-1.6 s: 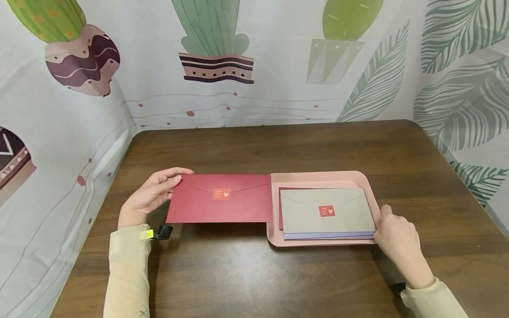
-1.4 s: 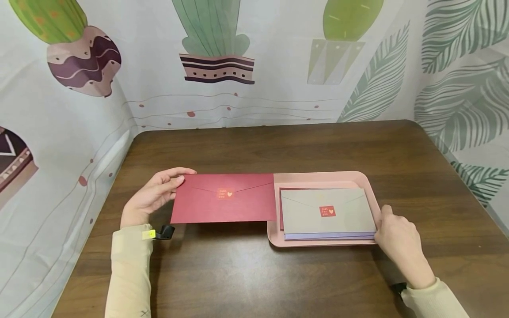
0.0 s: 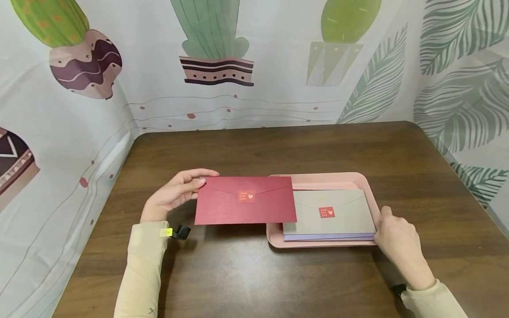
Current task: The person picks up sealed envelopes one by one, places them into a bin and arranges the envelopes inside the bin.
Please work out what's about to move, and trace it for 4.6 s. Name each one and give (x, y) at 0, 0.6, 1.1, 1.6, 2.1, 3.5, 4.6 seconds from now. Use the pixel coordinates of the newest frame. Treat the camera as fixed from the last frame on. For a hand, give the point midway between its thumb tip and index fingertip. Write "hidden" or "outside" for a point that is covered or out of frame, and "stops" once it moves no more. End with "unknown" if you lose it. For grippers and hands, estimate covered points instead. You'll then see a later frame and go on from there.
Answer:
red envelope with heart sticker: (246, 200) (256, 198) (260, 199) (266, 198) (272, 199) (290, 202) (305, 204)
left hand: (206, 179) (216, 179) (220, 179) (226, 178) (232, 178) (250, 183) (264, 185)

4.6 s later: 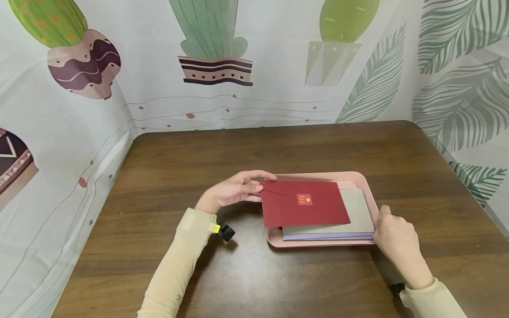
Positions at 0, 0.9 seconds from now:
red envelope with heart sticker: (304, 203) (325, 217)

